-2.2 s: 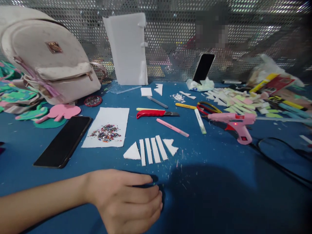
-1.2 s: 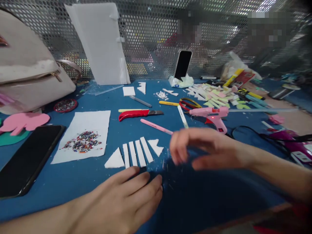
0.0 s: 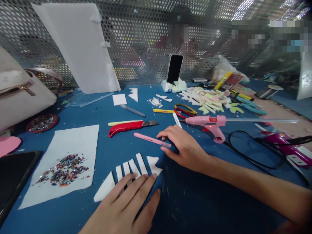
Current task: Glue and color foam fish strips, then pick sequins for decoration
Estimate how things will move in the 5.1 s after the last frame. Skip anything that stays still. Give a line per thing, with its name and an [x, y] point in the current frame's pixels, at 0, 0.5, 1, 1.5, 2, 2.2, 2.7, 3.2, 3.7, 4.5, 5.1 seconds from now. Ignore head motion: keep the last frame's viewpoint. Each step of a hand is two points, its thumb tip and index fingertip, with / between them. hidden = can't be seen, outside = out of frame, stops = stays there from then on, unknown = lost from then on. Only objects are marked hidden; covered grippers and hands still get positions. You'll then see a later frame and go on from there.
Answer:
pink marker pen: [152, 140] [156, 136] [171, 160] [170, 160] [172, 158] [172, 160] [171, 161] [172, 162] [171, 161] [171, 162] [172, 158]
left hand: [154, 210]/[161, 192] [153, 204]/[159, 193] [153, 205]/[159, 194] [150, 204]/[157, 193] [148, 201]/[157, 191] [148, 200]/[157, 190] [149, 202]/[157, 192] [149, 202]/[158, 191] [150, 202]/[157, 191] stops
right hand: [163, 145]/[158, 138] [167, 142]/[166, 141] [157, 175]/[157, 156] [157, 174]/[155, 157] [159, 169]/[157, 155] [159, 164]/[160, 158] [159, 162]/[159, 158] [159, 162]/[159, 160] [158, 159]/[159, 159] [160, 159]/[159, 161] [159, 156]/[159, 156]

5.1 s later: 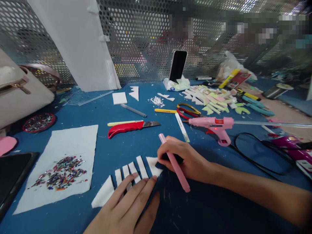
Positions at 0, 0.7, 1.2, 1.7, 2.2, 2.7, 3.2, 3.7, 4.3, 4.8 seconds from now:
pink marker pen: [175, 162] [170, 139] [161, 151] [164, 149] [165, 158] [164, 156] [169, 152] [171, 152] stops
left hand: [153, 209]/[158, 197] [154, 216]/[159, 198] [152, 212]/[157, 198] [152, 215]/[158, 198] [154, 217]/[159, 200] [153, 214]/[158, 198] [152, 216]/[157, 200] [153, 214]/[158, 198] [152, 215]/[158, 199] [153, 217]/[158, 199]
right hand: [161, 160]/[161, 160] [159, 155]/[155, 164] [153, 160]/[154, 165] [156, 157]/[157, 163] [154, 155]/[152, 155] [153, 155]/[155, 156] [157, 150]/[159, 149] [158, 152]/[162, 151] [168, 154]/[161, 155] [159, 152]/[161, 152]

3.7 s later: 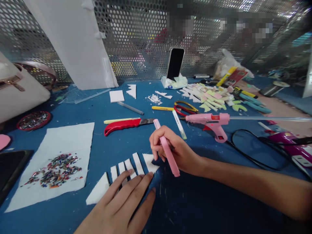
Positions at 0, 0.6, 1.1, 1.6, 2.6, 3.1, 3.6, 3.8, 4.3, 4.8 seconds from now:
pink marker pen: [166, 148] [165, 151] [166, 150] [167, 156] [177, 164] [173, 168] [179, 151] [170, 145] [153, 147] [155, 157]
left hand: [148, 210]/[154, 194] [147, 210]/[154, 195] [149, 213]/[153, 195] [142, 188]/[144, 175] unknown
right hand: [153, 148]/[157, 146] [164, 150]/[156, 150] [154, 148]/[156, 147] [154, 157]/[156, 157] [162, 164]/[160, 161] [161, 168]/[156, 166] [163, 164]/[154, 161] [158, 161]/[153, 162] [147, 156]/[149, 161] [145, 162]/[148, 163]

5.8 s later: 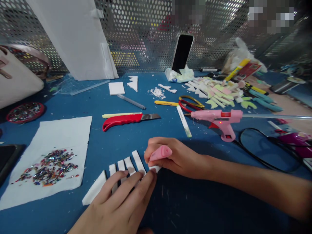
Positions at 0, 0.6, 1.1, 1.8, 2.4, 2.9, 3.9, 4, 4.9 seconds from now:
pink marker pen: [159, 154] [159, 154] [159, 154] [159, 153] [161, 144] [161, 147] [157, 150] [158, 147] [161, 153]

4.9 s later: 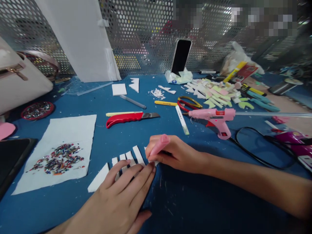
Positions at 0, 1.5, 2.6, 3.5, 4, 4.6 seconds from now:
pink marker pen: [159, 146] [165, 146] [163, 145] [168, 124] [167, 131] [164, 156]
left hand: [155, 209]/[155, 176] [155, 208]/[157, 172] [153, 204]/[155, 173] [145, 196]/[151, 165] [141, 189]/[151, 168] [143, 189]/[152, 170]
right hand: [148, 160]/[152, 162] [151, 157]/[152, 160] [150, 155]/[152, 159] [156, 136]/[154, 142] [154, 143]/[153, 149] [150, 151]/[149, 156]

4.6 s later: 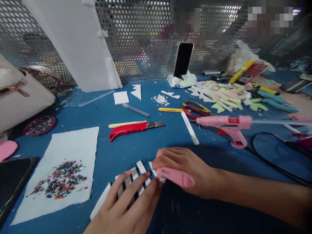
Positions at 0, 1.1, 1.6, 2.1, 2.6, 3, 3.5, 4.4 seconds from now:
pink marker pen: [175, 176] [168, 167] [164, 162] [162, 158] [155, 166] [168, 152] [178, 164] [125, 189]
left hand: [152, 214]/[161, 190] [160, 229]/[160, 188] [162, 230]/[161, 188] [160, 228]/[162, 188] [160, 230]/[162, 189] outside unknown
right hand: [158, 170]/[157, 174] [160, 176]/[160, 178] [159, 173]/[159, 177] [157, 171]/[159, 175] [155, 172]/[157, 177] [158, 171]/[160, 173] [161, 175]/[156, 176] [105, 207]/[115, 195]

